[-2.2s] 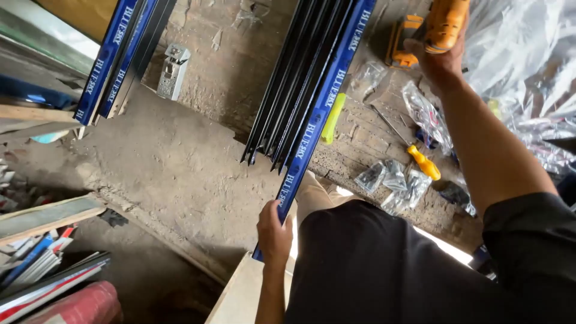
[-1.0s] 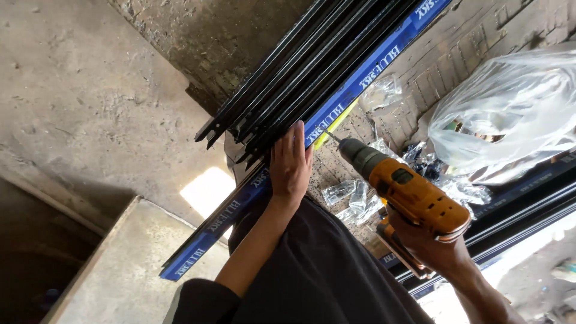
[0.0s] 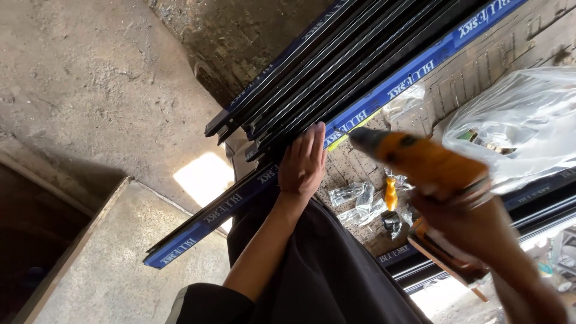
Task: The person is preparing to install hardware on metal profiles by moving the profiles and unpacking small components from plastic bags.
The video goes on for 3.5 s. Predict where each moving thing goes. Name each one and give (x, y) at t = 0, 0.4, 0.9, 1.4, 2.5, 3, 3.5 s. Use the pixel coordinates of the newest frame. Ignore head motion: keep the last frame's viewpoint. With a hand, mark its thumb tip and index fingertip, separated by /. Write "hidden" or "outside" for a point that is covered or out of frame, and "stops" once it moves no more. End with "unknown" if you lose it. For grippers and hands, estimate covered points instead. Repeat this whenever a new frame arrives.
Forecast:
orange cordless drill: (434, 176) (472, 198) (546, 138) (528, 138) (482, 152) (554, 133) (537, 56)
long black metal profile with blue film: (335, 129) (333, 127) (346, 122) (344, 120) (339, 128) (340, 126) (341, 121)
right hand: (417, 198)/(418, 183) (447, 223)/(461, 220) (494, 159)/(497, 144) (485, 158)/(484, 154) (464, 161)/(466, 124) (508, 157)/(507, 140) (555, 40)/(560, 41)

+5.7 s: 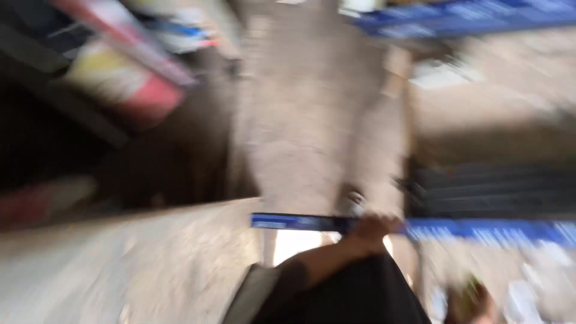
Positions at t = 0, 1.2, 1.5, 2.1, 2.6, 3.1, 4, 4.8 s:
long black metal profile with blue film: (419, 229) (484, 220) (494, 226) (498, 230) (480, 225) stops
yellow-green utility knife: hidden outside outside (526, 319) (528, 268) (517, 249) (509, 243) (511, 239)
left hand: (397, 229)/(400, 229) (491, 233)/(491, 231) (498, 234)/(497, 235) (488, 231)/(501, 226) (502, 237)/(501, 236) (502, 229)/(502, 229) stops
right hand: (458, 300)/(478, 289) outside outside outside/(538, 310) (528, 282)/(540, 263) (521, 275)/(521, 249) (514, 268)/(514, 242) (514, 268)/(514, 242)

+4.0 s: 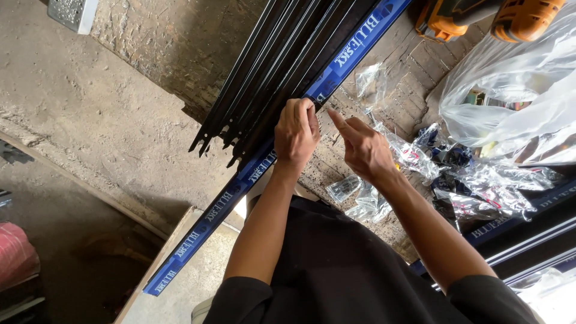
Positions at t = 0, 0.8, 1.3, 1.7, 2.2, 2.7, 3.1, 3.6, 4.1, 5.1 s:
long black metal profile with blue film: (292, 124) (289, 125) (291, 124) (287, 125) (289, 127) (298, 126) (294, 129) (284, 153) (290, 153) (282, 157)
yellow-green utility knife: (329, 112) (328, 108) (323, 104) (348, 98) (367, 62) (359, 55) (360, 42) (338, 99) (290, 174) (322, 147)
strip of protective film: hidden hidden hidden hidden hidden hidden (292, 135) (265, 185) (273, 186) (270, 200)
left hand: (310, 106)/(310, 107) (305, 110)/(307, 109) (305, 111)/(306, 110) (302, 114)/(305, 114) (295, 121)/(302, 122) (315, 97)/(320, 100) (284, 165)/(288, 157) (258, 209)/(232, 194) (271, 201)/(269, 202) (262, 221)/(259, 220)
right hand: (349, 132)/(330, 112) (350, 132)/(329, 111) (342, 126)/(323, 106) (345, 109)/(348, 80) (323, 83)/(362, 50) (338, 87)/(359, 47) (331, 76)/(366, 24) (339, 115)/(349, 98) (297, 187)/(299, 176) (324, 161)/(328, 156)

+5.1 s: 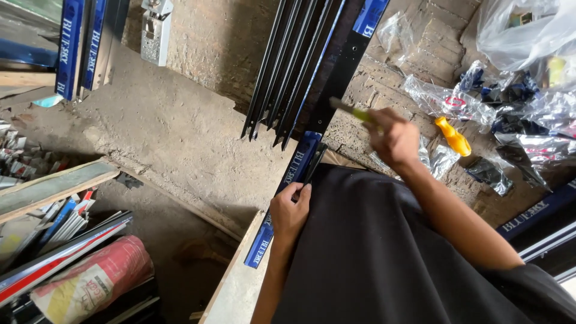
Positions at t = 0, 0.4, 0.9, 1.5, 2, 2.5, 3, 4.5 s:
long black metal profile with blue film: (318, 124) (334, 114) (334, 114) (334, 114) (332, 98) (332, 108) (339, 83) (357, 30)
yellow-green utility knife: (358, 113) (419, 117) (419, 117) (419, 117) (419, 117) (419, 117) (402, 112) (438, 98)
strip of protective film: (313, 165) (347, 148) (429, 169) (430, 217) (519, 165) hidden hidden hidden
left hand: (308, 184)/(306, 185) (353, 160)/(353, 158) (427, 177)/(432, 164) (439, 224)/(435, 218) (329, 165)/(310, 133) (305, 159)/(306, 140) (340, 115)/(341, 109) (366, 43)/(367, 43)
right hand: (359, 122)/(361, 115) (372, 162)/(367, 139) (417, 185)/(411, 165) (418, 226)/(414, 213) (505, 169)/(513, 163) (447, 151)/(447, 135) (418, 126)/(416, 115) (453, 117)/(449, 109)

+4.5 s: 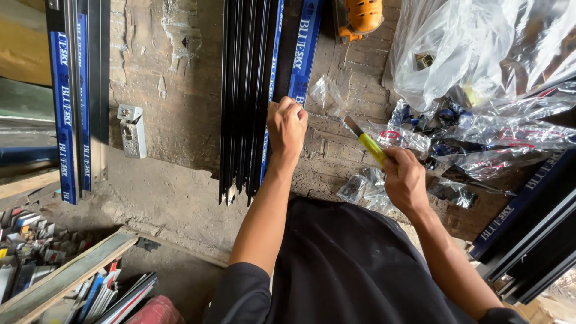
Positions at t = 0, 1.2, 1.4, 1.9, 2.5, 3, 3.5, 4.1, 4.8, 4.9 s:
long black metal profile with blue film: (288, 103) (290, 104) (290, 104) (290, 103) (285, 108) (287, 107) (287, 110) (286, 108) (282, 121) (278, 114)
yellow-green utility knife: (370, 146) (326, 110) (324, 107) (315, 105) (314, 105) (308, 100) (299, 101) (303, 98) (314, 30) (293, 59)
left hand: (301, 109)/(301, 110) (297, 110)/(298, 109) (296, 110)/(297, 108) (293, 113)/(295, 110) (288, 108)/(289, 105) (289, 108)/(290, 110) (286, 111)/(288, 109) (280, 113)/(284, 112) (276, 114)/(281, 111) (275, 113)/(279, 110)
right hand: (387, 160)/(383, 153) (352, 116)/(327, 106) (353, 113)/(325, 104) (345, 111)/(317, 102) (341, 112)/(316, 101) (336, 110)/(312, 99) (327, 108)/(305, 98) (326, 107)/(309, 92) (303, 72)/(322, 24) (300, 87)/(310, 42)

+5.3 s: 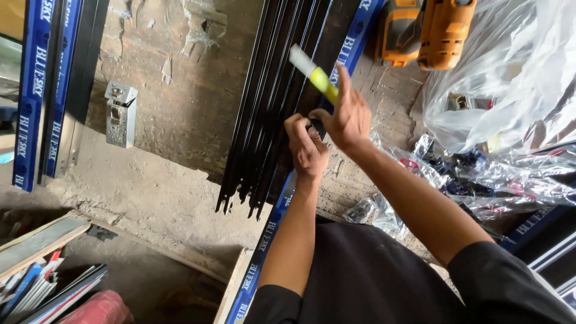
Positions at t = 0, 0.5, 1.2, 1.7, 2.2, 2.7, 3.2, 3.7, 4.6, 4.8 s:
long black metal profile with blue film: (311, 135) (301, 168) (284, 202) (279, 208) (280, 208) (285, 208) (284, 207) (282, 220) (289, 212) (288, 203)
yellow-green utility knife: (320, 79) (334, 71) (326, 238) (303, 221) (298, 221) (309, 217) (300, 226) (301, 233) (356, 183) (368, 187)
left hand: (306, 131)/(309, 127) (275, 214)/(280, 210) (274, 230)/(271, 227) (270, 243)/(271, 244) (281, 250)/(280, 254) (277, 254)/(277, 257) (287, 245)/(285, 246) (263, 250)/(264, 249) (275, 256)/(273, 227) (284, 236)/(273, 206)
right hand: (314, 110)/(345, 63) (314, 108)/(355, 66) (333, 241)/(331, 229) (312, 225)/(312, 214) (307, 224)/(306, 214) (322, 218)/(321, 210) (307, 225)/(308, 218) (309, 231)/(307, 222) (363, 191)/(365, 178) (383, 197)/(385, 182)

